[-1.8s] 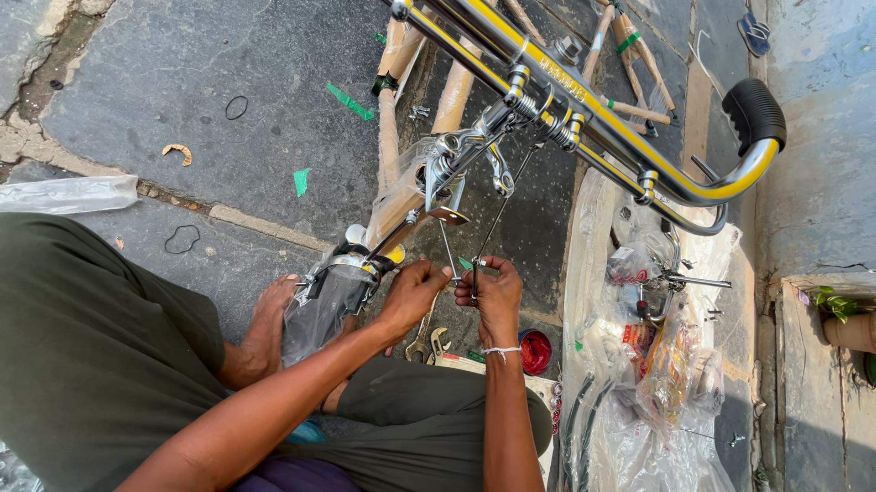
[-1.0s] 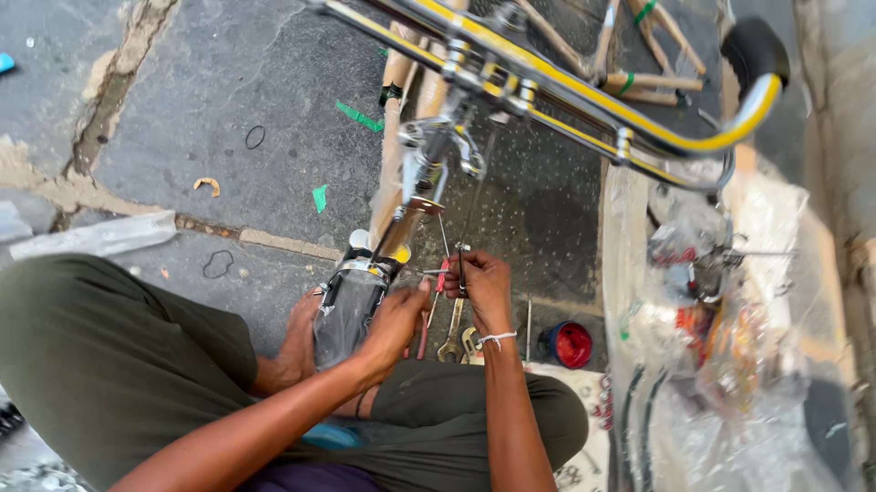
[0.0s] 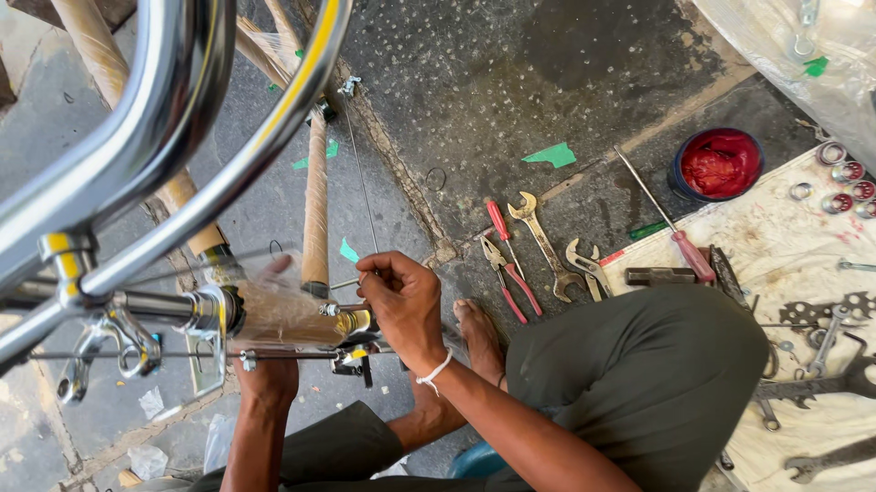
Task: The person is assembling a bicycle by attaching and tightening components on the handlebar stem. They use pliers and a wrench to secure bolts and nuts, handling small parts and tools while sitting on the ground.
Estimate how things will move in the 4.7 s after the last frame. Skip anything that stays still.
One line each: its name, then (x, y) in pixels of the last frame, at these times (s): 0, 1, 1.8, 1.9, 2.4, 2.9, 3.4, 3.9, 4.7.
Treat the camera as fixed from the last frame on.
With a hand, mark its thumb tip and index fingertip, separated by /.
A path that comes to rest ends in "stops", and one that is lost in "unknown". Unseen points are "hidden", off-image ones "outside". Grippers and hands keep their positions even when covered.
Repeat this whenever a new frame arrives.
bicycle frame with chrome handlebar: (144, 321) (170, 341) (232, 317) (260, 304) (350, 237) (345, 244) (330, 245) (317, 258) (344, 238)
brake rod linkage with pivot bolt: (372, 277) (358, 298) (351, 300) hidden hidden hidden hidden hidden hidden
left hand: (259, 304)/(276, 272) (306, 335)/(306, 324) (285, 343)/(289, 331) (288, 341)/(294, 329) (316, 349)/(313, 332) (300, 348)/(310, 330) (295, 367)/(294, 357) (296, 373)/(302, 365) (281, 386)/(281, 366)
right hand: (365, 277)/(357, 268) (362, 293)/(353, 285) (323, 307)/(334, 316) (338, 302)/(342, 305) (403, 272)/(394, 244) (419, 291)/(410, 261) (418, 282)/(417, 253) (414, 289)/(415, 266) (476, 262)/(478, 247)

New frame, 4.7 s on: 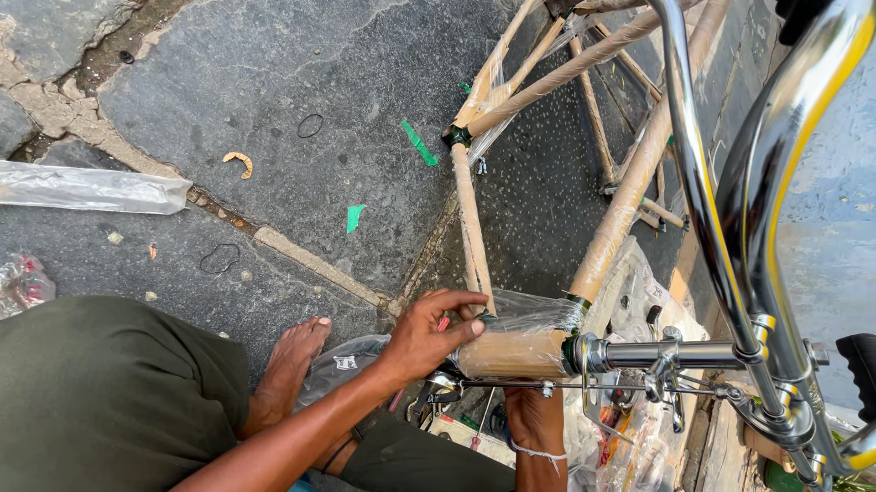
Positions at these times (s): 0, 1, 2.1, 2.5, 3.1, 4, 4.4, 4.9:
bicycle frame with chrome handlebar: (643, 355) (649, 357) (690, 385) (690, 385) (690, 385) (690, 385) (690, 385) (648, 318)
small steel nut: hidden hidden (384, 428) (391, 457) outside (399, 464) (391, 423) (473, 278)
left hand: (478, 323)/(480, 307) (478, 338)/(482, 321) (376, 376)/(402, 377) (381, 419)/(383, 385) (385, 482)/(392, 484) (382, 464)/(391, 440) (391, 419)/(395, 402) (467, 276)/(471, 269)
right hand: (530, 363)/(532, 355) (537, 359)/(536, 347) (395, 449)/(403, 425) (386, 463)/(393, 447) outside (426, 472)/(422, 461) (434, 436)/(434, 426) (493, 334)/(492, 319)

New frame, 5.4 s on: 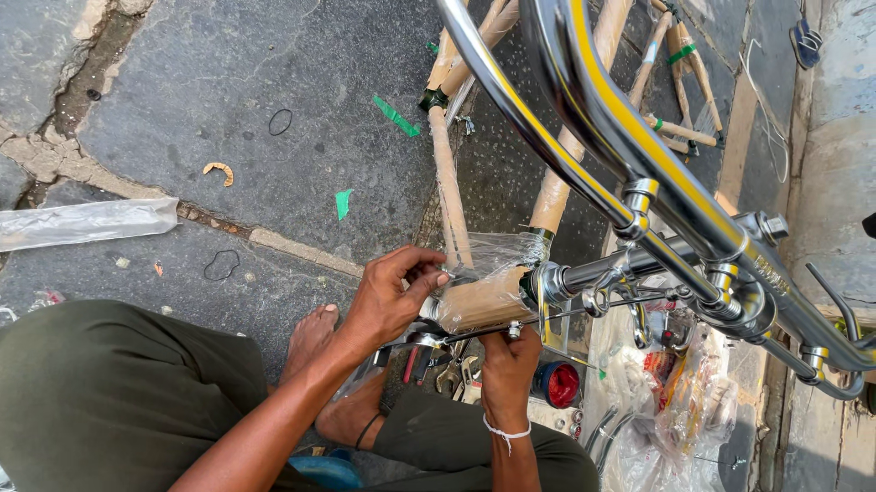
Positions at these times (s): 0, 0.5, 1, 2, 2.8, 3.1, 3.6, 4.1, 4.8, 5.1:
bicycle frame with chrome handlebar: (595, 276) (582, 276) (588, 279) (631, 308) (586, 265) (628, 306) stops
brake rod linkage with pivot bolt: hidden hidden hidden hidden hidden (531, 382) (561, 412) (568, 403) (564, 397) (563, 394)
small steel clamp fastener: hidden hidden hidden hidden hidden (532, 369) (551, 412) (565, 399) (562, 393) (563, 390)
left hand: (442, 277)/(445, 264) (439, 279)/(437, 276) (438, 279)/(440, 273) (442, 449)/(472, 417) (478, 389)/(505, 361) (515, 406)/(545, 392) (552, 410)/(580, 403) (557, 403)/(577, 390) (555, 398)/(565, 375) (557, 395)/(564, 372)
right hand: (485, 323)/(485, 317) (479, 327)/(480, 308) (481, 326)/(482, 306) (424, 295)/(433, 290) (495, 310)/(491, 304) (536, 380)/(536, 364) (549, 426)/(556, 413) (564, 414)/(569, 394) (607, 328)/(606, 305) (621, 390)/(633, 367)

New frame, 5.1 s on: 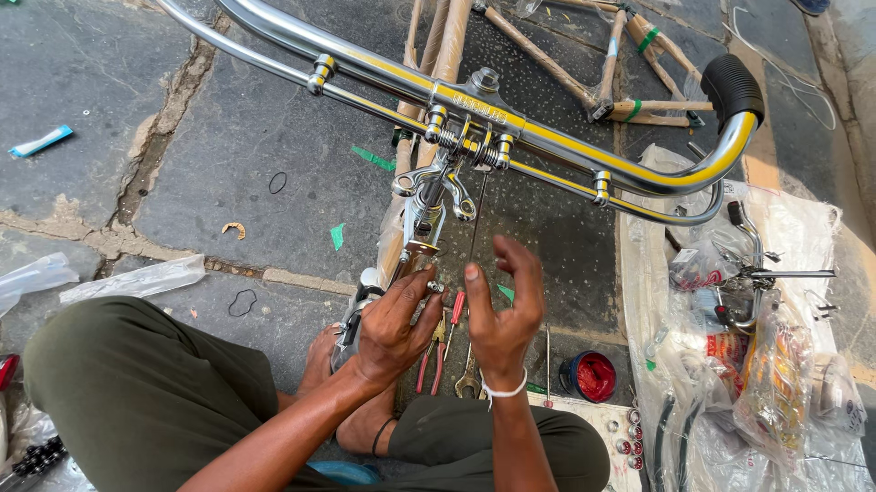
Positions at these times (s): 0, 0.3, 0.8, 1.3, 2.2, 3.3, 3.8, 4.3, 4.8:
right hand: (471, 267)/(481, 246) (446, 295)/(447, 281) (457, 297)/(458, 282) (449, 294)/(444, 295) (448, 297)/(445, 290) (443, 300)/(444, 286) (452, 268)/(459, 244) (444, 301)/(443, 284) (442, 288)/(443, 269)

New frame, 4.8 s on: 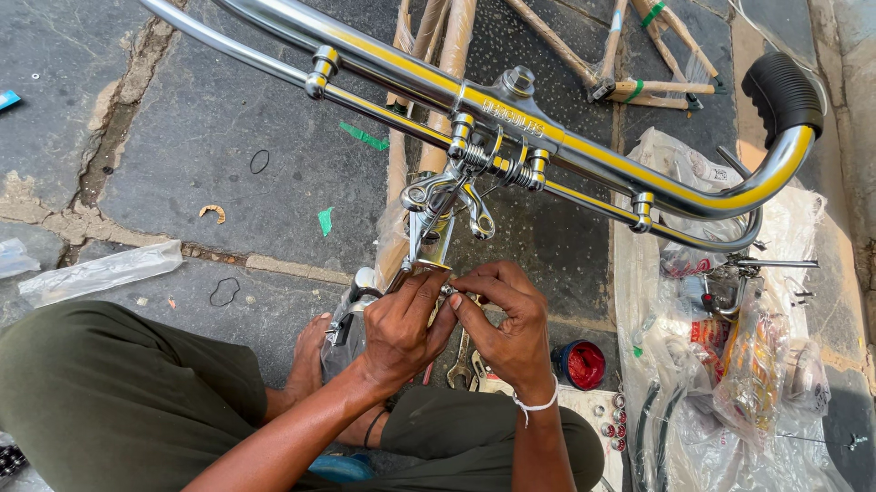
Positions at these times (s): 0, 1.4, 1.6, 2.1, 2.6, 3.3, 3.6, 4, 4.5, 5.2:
bicycle frame with chrome handlebar: (445, 195) (445, 195) (445, 195) (445, 195) (445, 195) (445, 195) (445, 195) (445, 195) (445, 195) (442, 177)
brake rod linkage with pivot bolt: (446, 291) (453, 288) (451, 297) (448, 298) (431, 306) (425, 292) (424, 294) (420, 299) (442, 267) (433, 263)
left hand: (452, 297)/(442, 270) (455, 297)/(442, 272) (453, 299)/(440, 274) (451, 308)/(440, 281) (440, 327)/(431, 293) (410, 339)/(422, 316) (414, 337)/(423, 319) (414, 327)/(412, 318) (396, 215)/(398, 210) (393, 216)/(392, 227)
right hand: (457, 294)/(459, 273) (546, 197)/(519, 229) (548, 193)/(519, 235) (550, 190)/(516, 232) (500, 280)/(495, 276) (422, 332)/(426, 324) (428, 331)/(424, 322) (424, 333)/(423, 327) (450, 235)/(444, 228) (437, 234)/(435, 234)

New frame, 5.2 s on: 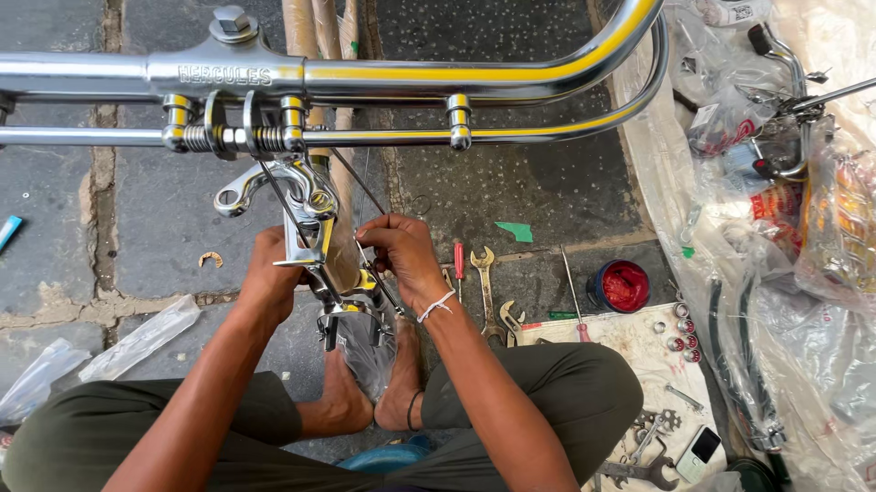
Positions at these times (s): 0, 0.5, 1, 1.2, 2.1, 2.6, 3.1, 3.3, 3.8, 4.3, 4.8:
brake rod linkage with pivot bolt: (370, 267) (376, 272) (392, 257) (393, 269) (398, 269) (403, 312) (393, 298) stops
small steel clamp fastener: hidden hidden hidden hidden hidden (443, 291) (454, 324) (441, 320) (423, 321) (416, 318) (411, 317)
left hand: (311, 234)/(320, 244) (320, 230)/(328, 236) (270, 293)/(279, 334) (365, 337)/(386, 331) (417, 344)/(407, 314) (404, 320)/(405, 306) (410, 319)/(410, 305) (414, 324)/(413, 306) (413, 325)/(410, 306) (413, 324)/(406, 300) (415, 323)/(401, 302)
right hand: (363, 236)/(362, 237) (363, 239)/(367, 239) (386, 233)/(387, 236) (391, 234)/(392, 238) (398, 237)/(391, 238) (461, 284)/(451, 279) (463, 327)/(452, 312) (449, 330)/(448, 313) (427, 332)/(439, 313) (419, 330)/(427, 316) (415, 325)/(418, 305)

